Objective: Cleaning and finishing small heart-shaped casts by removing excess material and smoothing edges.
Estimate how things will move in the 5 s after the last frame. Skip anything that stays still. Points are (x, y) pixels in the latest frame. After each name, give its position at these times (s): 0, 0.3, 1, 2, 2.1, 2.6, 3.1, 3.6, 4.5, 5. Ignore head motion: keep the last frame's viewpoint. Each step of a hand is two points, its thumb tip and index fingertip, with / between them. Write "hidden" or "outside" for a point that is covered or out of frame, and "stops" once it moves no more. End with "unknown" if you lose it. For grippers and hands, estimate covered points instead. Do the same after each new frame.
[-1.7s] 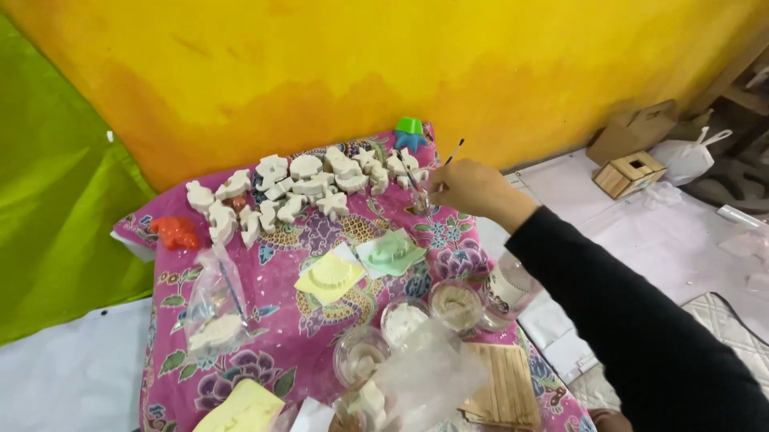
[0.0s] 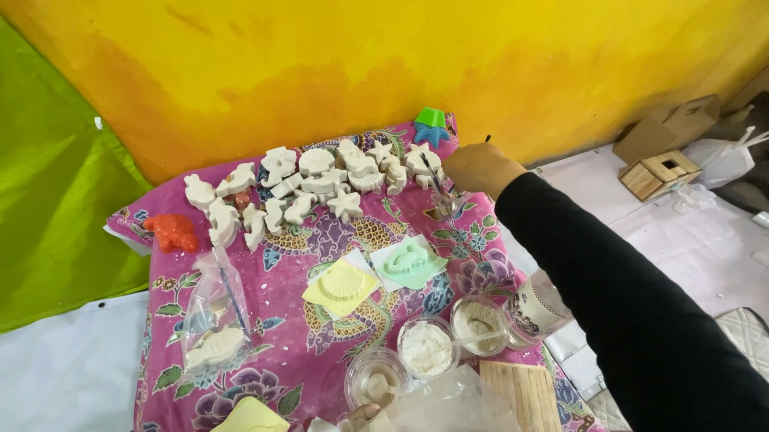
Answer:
clear plastic bag with white cast: hidden hidden (410, 418) outside outside (418, 410) (405, 408) outside outside outside
red paintbrush: hidden hidden hidden hidden hidden (448, 200) (453, 192) outside outside outside
small strip of paint pots: hidden (449, 197) (474, 337) outside outside outside outside outside outside outside
right hand: (459, 193)/(454, 177) (460, 187)/(459, 172) (489, 329)/(490, 321) outside outside (436, 198)/(450, 188) (453, 171)/(468, 177) outside/(713, 431) outside outside

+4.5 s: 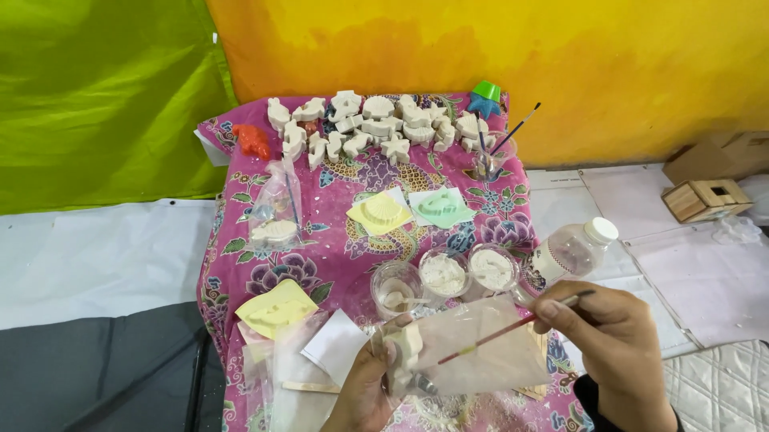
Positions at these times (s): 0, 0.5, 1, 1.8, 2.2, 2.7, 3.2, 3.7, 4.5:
clear plastic bag with white cast: (454, 350) (447, 347) (443, 355) (442, 350) (421, 311) (405, 303) (332, 189) (318, 191) (313, 183)
red paintbrush: (514, 326) (462, 330) (447, 340) (445, 331) (413, 305) (393, 304) (331, 185) (316, 186) (314, 180)
small strip of paint pots: (423, 383) (428, 386) (427, 385) (414, 385) (406, 365) (407, 350) (352, 209) hidden hidden
left hand: (392, 345)/(408, 320) (392, 346)/(412, 324) (389, 344)/(409, 321) (385, 347)/(402, 321) (367, 340)/(386, 319) (368, 352)/(366, 315) (264, 214)/(246, 201) (257, 187)/(249, 180) (259, 166)/(266, 156)
right hand: (546, 310)/(541, 322) (476, 317)/(474, 317) (462, 320)/(465, 322) (488, 327)/(477, 323) (533, 292)/(516, 265) (420, 322)/(404, 320) (349, 178)/(348, 183) (330, 188)/(332, 195) (315, 201)/(328, 191)

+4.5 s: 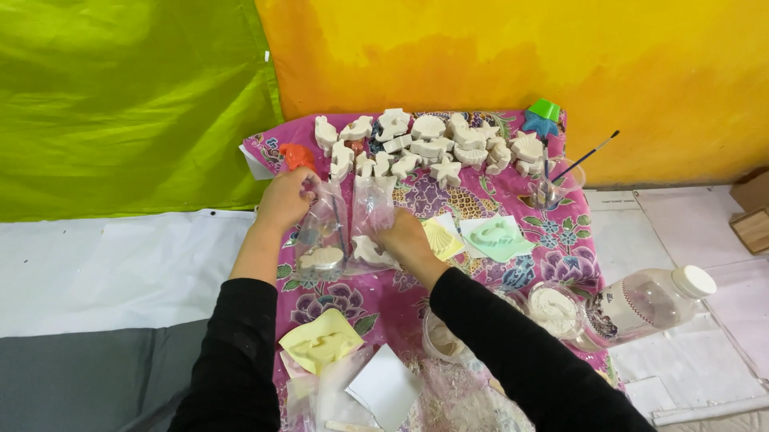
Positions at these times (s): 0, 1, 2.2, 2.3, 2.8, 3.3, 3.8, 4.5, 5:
green mold with white paper backing: (496, 238) (496, 238) (496, 238) (496, 238) (496, 238) (496, 238) (484, 241) (487, 243) (531, 201)
left hand: (310, 196)/(317, 185) (318, 267)/(288, 249) (318, 267)/(297, 242) (317, 267)/(294, 243) (329, 336)/(321, 337) (379, 429)/(380, 419) (387, 418)/(388, 411) (384, 419)/(383, 412) (394, 421)/(395, 412)
right hand: (372, 241)/(383, 227) (385, 248)/(397, 223) (375, 258)/(389, 225) (380, 259)/(389, 228) (520, 263)/(523, 261) (527, 270)/(504, 241) (518, 259)/(499, 237) (517, 250)/(496, 236) (555, 213)/(536, 203)

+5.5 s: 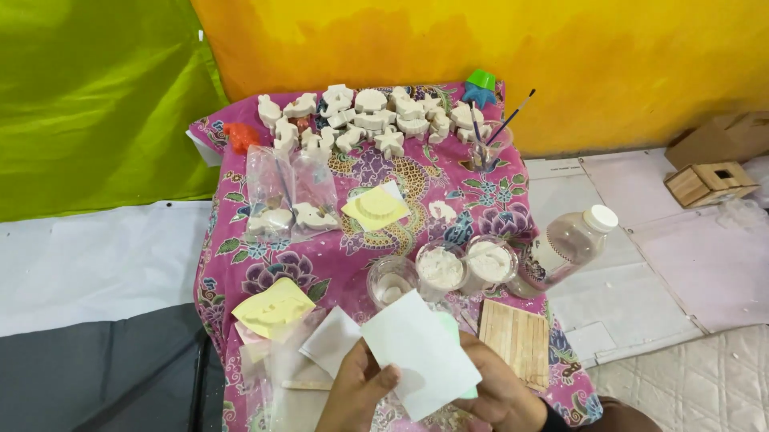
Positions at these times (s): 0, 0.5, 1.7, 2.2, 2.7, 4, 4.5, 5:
green mold with white paper backing: (423, 353) (415, 379) (418, 375) (421, 375) (422, 378) (432, 379) (439, 378) (434, 172)
left hand: (397, 368)/(396, 335) (412, 383)/(407, 368) (401, 373)/(406, 371) (414, 384)/(411, 363) (415, 392)/(414, 373) (401, 377)/(412, 377) (422, 394)/(432, 372) (364, 377)/(366, 355)
right hand: (448, 357)/(426, 339) (456, 364)/(433, 380) (424, 393)/(429, 364) (426, 400)/(433, 365) (430, 399)/(430, 366) (455, 387)/(438, 357) (452, 386)/(439, 351) (446, 186)/(443, 160)

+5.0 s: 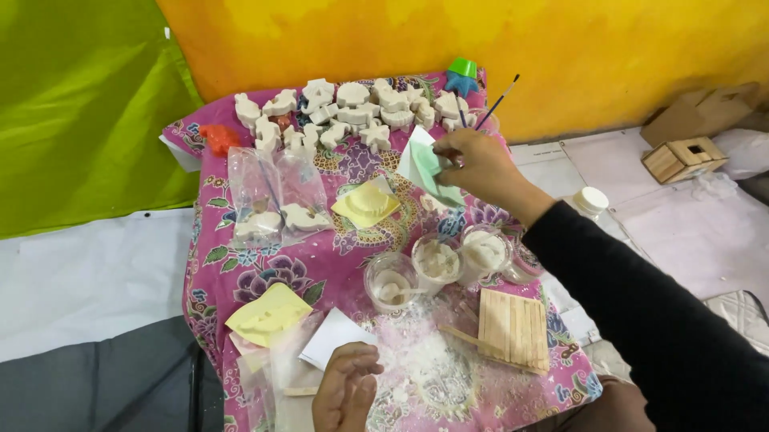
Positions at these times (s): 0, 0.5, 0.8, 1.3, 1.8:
green mold with white paper backing: (429, 169) (414, 190) stops
left hand: (372, 383)/(374, 360) (287, 369)/(288, 358) (285, 356)/(280, 344) (268, 394)/(251, 378) (285, 369)/(280, 364)
right hand: (442, 183)/(438, 157) (430, 192)/(413, 180) (429, 191)/(412, 180) (373, 310)/(354, 303) (365, 395)/(395, 398)

